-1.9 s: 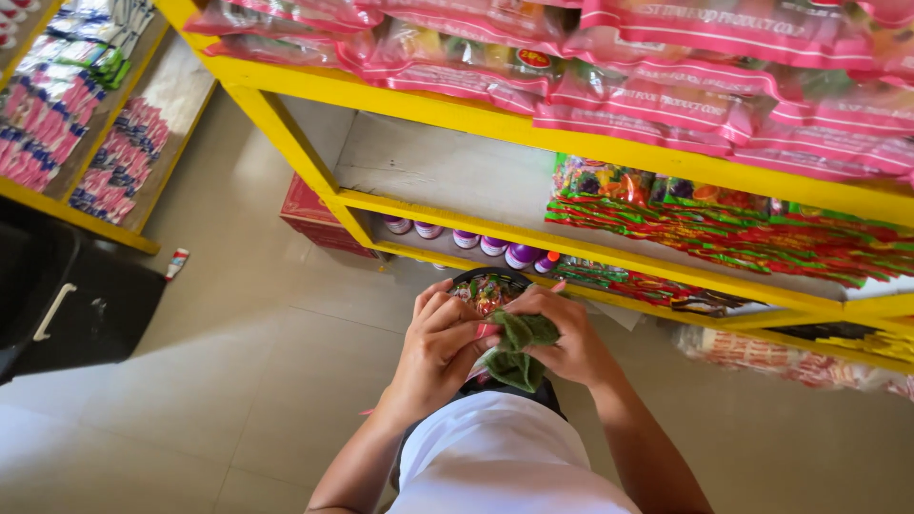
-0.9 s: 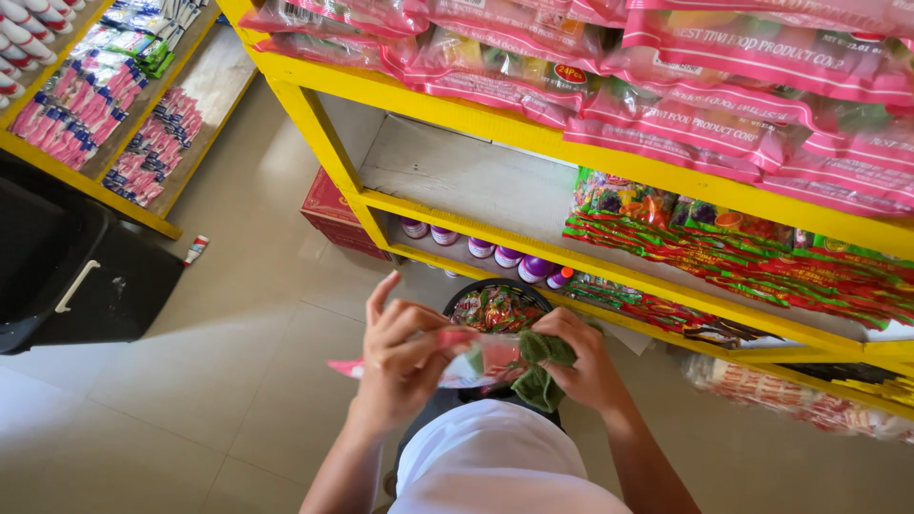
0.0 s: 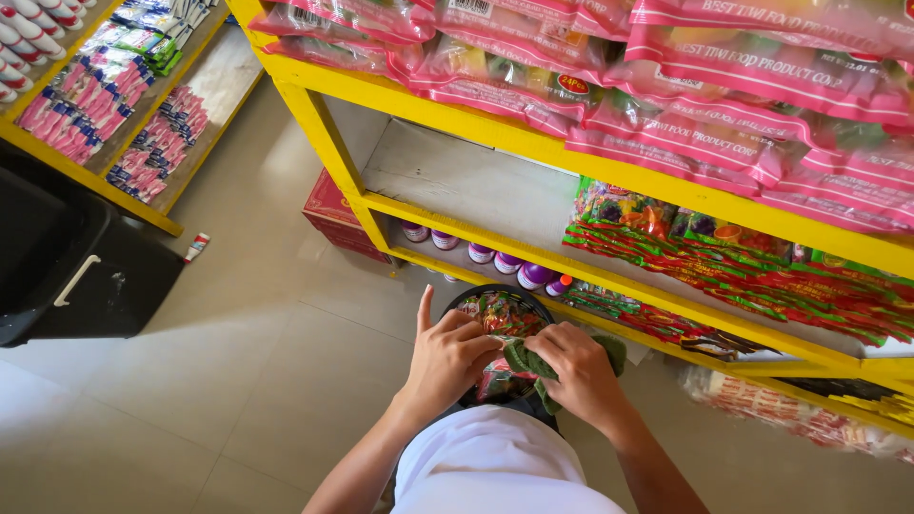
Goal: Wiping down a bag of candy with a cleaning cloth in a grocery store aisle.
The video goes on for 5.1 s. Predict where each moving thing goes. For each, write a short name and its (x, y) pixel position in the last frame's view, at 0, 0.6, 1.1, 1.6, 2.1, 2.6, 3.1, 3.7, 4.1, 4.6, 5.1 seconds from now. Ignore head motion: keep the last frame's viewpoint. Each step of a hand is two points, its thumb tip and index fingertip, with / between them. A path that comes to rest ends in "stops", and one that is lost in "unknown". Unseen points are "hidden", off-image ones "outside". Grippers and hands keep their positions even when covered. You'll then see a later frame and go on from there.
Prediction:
pink-edged clear bag of jelly candy: (496, 371) (482, 373) (480, 370) (497, 368) (476, 309) (478, 304) (484, 308) (508, 313) (514, 307) (518, 301) (506, 301)
green cleaning cloth: (540, 364) (550, 359) (525, 357) (524, 330) (540, 319) (489, 312) (498, 310) (526, 297) (532, 303) (542, 301) (531, 296)
left hand: (498, 349)/(498, 342) (489, 364)/(481, 372) (489, 399)/(486, 322) (506, 345)/(524, 319) (430, 294)/(431, 270) (442, 307)/(441, 279) (441, 318)/(457, 287) (470, 328)/(469, 293) (477, 326)/(477, 287) (482, 321)/(486, 281) (462, 312)/(473, 288)
right hand: (542, 373)/(527, 345) (544, 355)/(534, 333) (545, 339)/(524, 347) (530, 306)/(527, 309) (585, 308)/(574, 258) (455, 332)/(466, 304) (473, 325)/(471, 300) (518, 309)/(522, 290) (509, 316)/(515, 303) (524, 306)/(532, 293) (521, 303)/(531, 287)

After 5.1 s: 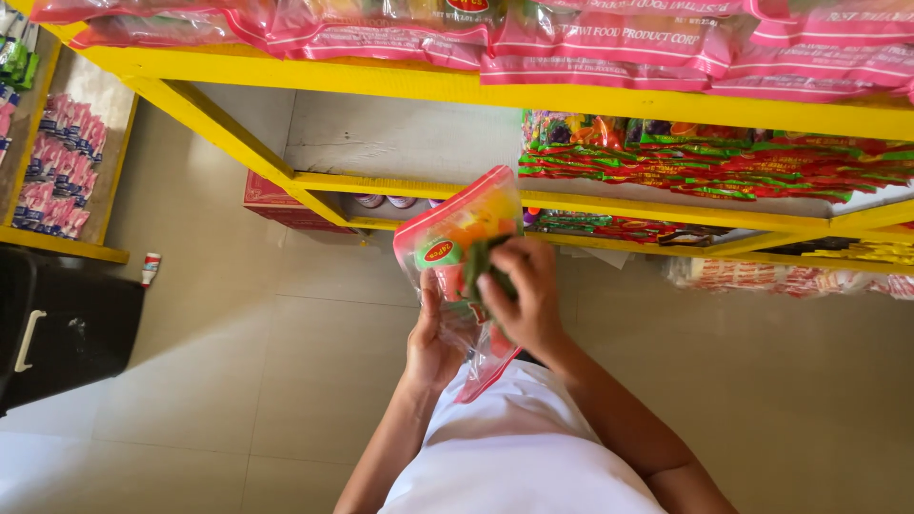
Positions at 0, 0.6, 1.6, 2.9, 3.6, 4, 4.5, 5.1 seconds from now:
pink-edged clear bag of jelly candy: (467, 274) (480, 288) (468, 294) (451, 276) (467, 277) (466, 282) (470, 286) (485, 284)
green cleaning cloth: (488, 270) (547, 259) (481, 275) (495, 253) (494, 284) (511, 277) (519, 275) (517, 292)
left hand: (423, 298)/(429, 268) (447, 299)/(472, 286) (434, 288)/(475, 290) (445, 317)/(458, 293) (471, 349)/(480, 307) (480, 361)/(491, 329) (482, 368)/(495, 336) (491, 365)/(510, 351)
right hand: (480, 279)/(487, 259) (543, 224)/(540, 217) (466, 298)/(483, 251) (507, 285)/(488, 242) (467, 333)/(464, 300) (481, 321)/(485, 292) (484, 312)/(492, 285) (478, 343)/(484, 313)

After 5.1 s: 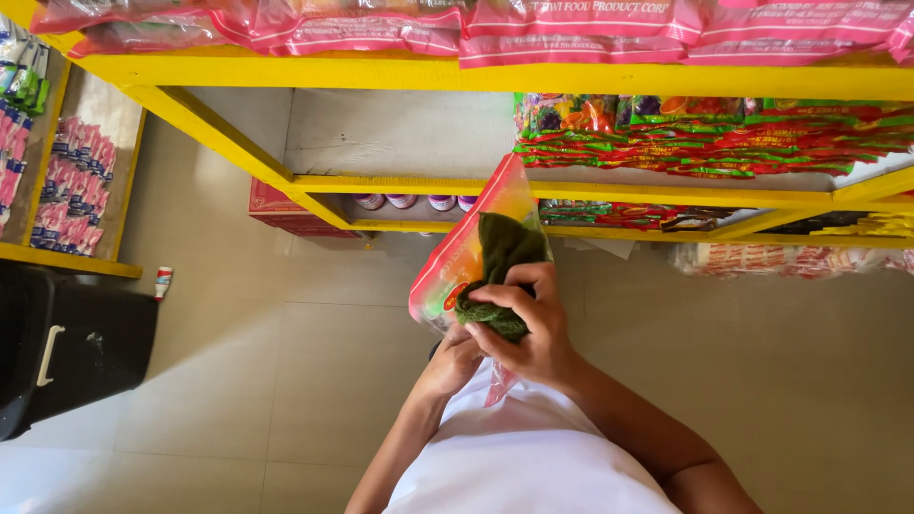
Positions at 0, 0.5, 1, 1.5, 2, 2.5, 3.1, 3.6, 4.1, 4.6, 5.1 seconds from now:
pink-edged clear bag of jelly candy: (478, 271) (509, 289) (512, 302) (530, 285) (505, 302) (481, 316) (481, 332) (479, 334) (491, 323) (484, 320) (484, 316)
green cleaning cloth: (504, 271) (576, 222) (597, 251) (622, 262) (485, 316) (513, 306) (514, 308) (511, 309) (521, 324) (521, 289) (533, 302)
left hand: (490, 351)/(506, 335) (489, 375)/(502, 368) (490, 380)/(467, 275) (477, 314)/(485, 302) (478, 327)/(483, 308) (476, 331)/(483, 302) (456, 348)/(473, 315) (494, 357)/(497, 330) (493, 325)/(492, 319) (472, 323)/(473, 319) (427, 344)/(442, 339)
right hand: (468, 324)/(473, 293) (572, 204)/(573, 170) (579, 226)/(602, 194) (625, 243)/(647, 211) (475, 341)/(471, 282) (522, 323)/(502, 292) (523, 317)/(508, 293) (507, 347)/(501, 307) (510, 364)/(506, 303) (497, 316)/(521, 285) (509, 299)/(533, 295)

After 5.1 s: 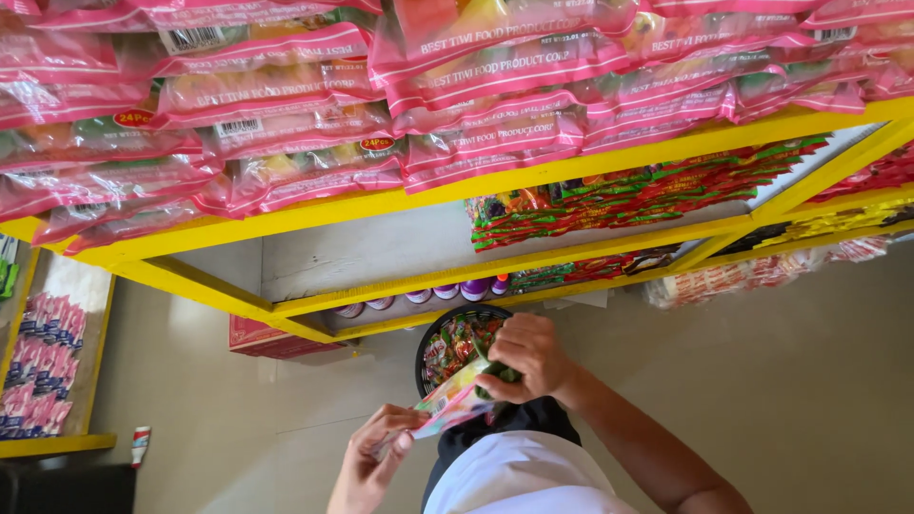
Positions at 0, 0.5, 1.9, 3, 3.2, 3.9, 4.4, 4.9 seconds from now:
pink-edged clear bag of jelly candy: (460, 397) (490, 385) (471, 376) (486, 386) (486, 399) (496, 375) (492, 365) (487, 369)
green cleaning cloth: (500, 374) (484, 382) (522, 329) (548, 374) (540, 364) (508, 307) (499, 320) (510, 338)
left hand: (412, 436)/(427, 428) (493, 445)/(498, 410) (463, 424)/(463, 377) (489, 446)/(489, 385) (501, 460)/(508, 425) (513, 424)/(517, 391) (493, 375)/(513, 376) (486, 388)/(505, 366)
right hand: (477, 376)/(499, 367) (451, 395)/(480, 387) (533, 320)/(518, 301) (551, 414)/(530, 376) (536, 401)/(517, 360) (516, 324)/(499, 290) (516, 339)/(495, 305) (524, 366)/(505, 337)

